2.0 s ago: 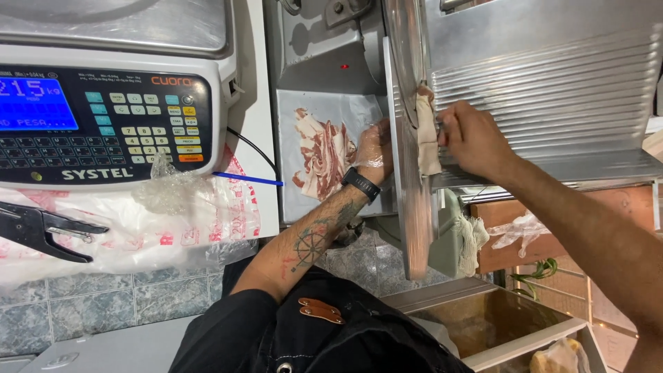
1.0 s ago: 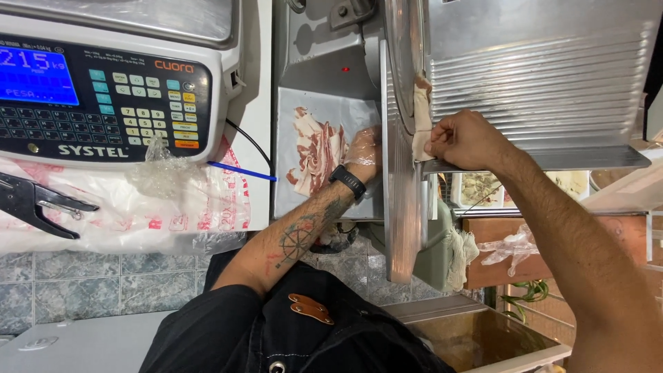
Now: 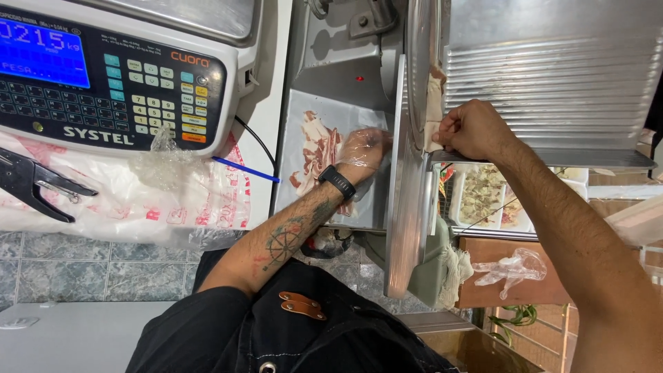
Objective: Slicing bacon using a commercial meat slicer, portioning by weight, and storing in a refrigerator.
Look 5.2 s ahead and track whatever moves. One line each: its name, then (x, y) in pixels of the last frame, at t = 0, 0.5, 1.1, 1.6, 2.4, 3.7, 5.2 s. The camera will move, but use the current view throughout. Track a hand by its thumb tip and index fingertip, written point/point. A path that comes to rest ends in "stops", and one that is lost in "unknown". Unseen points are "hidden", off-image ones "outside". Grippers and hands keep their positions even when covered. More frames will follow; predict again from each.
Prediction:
long streaky bacon slab: (434, 110) (440, 83) (448, 87) (439, 88) (465, 70) (505, 323) hidden
ribbed metal slicer carriage: (549, 81) (560, 46) (565, 66) (562, 76) (562, 76) (562, 76) hidden
left hand: (387, 135)/(391, 136) (365, 137)/(369, 140) (345, 157)/(341, 159) (332, 148)/(337, 146) (327, 154)/(334, 151) (329, 225)/(340, 210) outside
right hand: (439, 143)/(443, 140) (448, 95)/(447, 95) (448, 89)/(444, 89) (441, 86)/(443, 68) (478, 56)/(473, 31) (536, 364)/(566, 314) unknown

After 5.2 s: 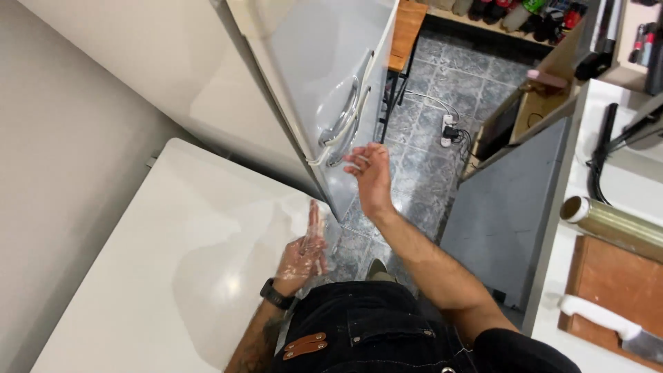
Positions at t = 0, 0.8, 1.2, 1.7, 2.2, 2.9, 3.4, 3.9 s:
long streaky bacon slab: (314, 226) (389, 101) (389, 76) (349, 44) (300, 32) (292, 35) stops
short fatty bacon piece: hidden outside outside outside outside outside (359, 29) (281, 64)
upper refrigerator door: (316, 67) (518, 36) (471, 6) stops
left hand: (325, 233)/(327, 219) (382, 128)/(379, 125) (375, 104)/(365, 90) (355, 119)/(329, 106) (337, 178)/(324, 170) (335, 189)/(322, 179) (328, 200)/(316, 192) (332, 199)/(319, 189)
right hand: (373, 153)/(363, 147) (596, 117)/(584, 118) (454, 113)/(459, 97) (343, 51)/(337, 52) (312, 49)/(309, 37) (321, 11)/outside (373, 27)/(367, 25) (292, 71)/(281, 56)

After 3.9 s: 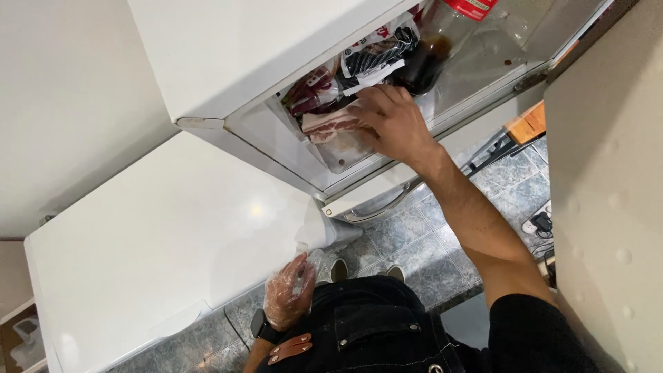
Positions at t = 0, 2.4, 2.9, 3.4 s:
right hand: (355, 129)/(350, 111) outside outside outside

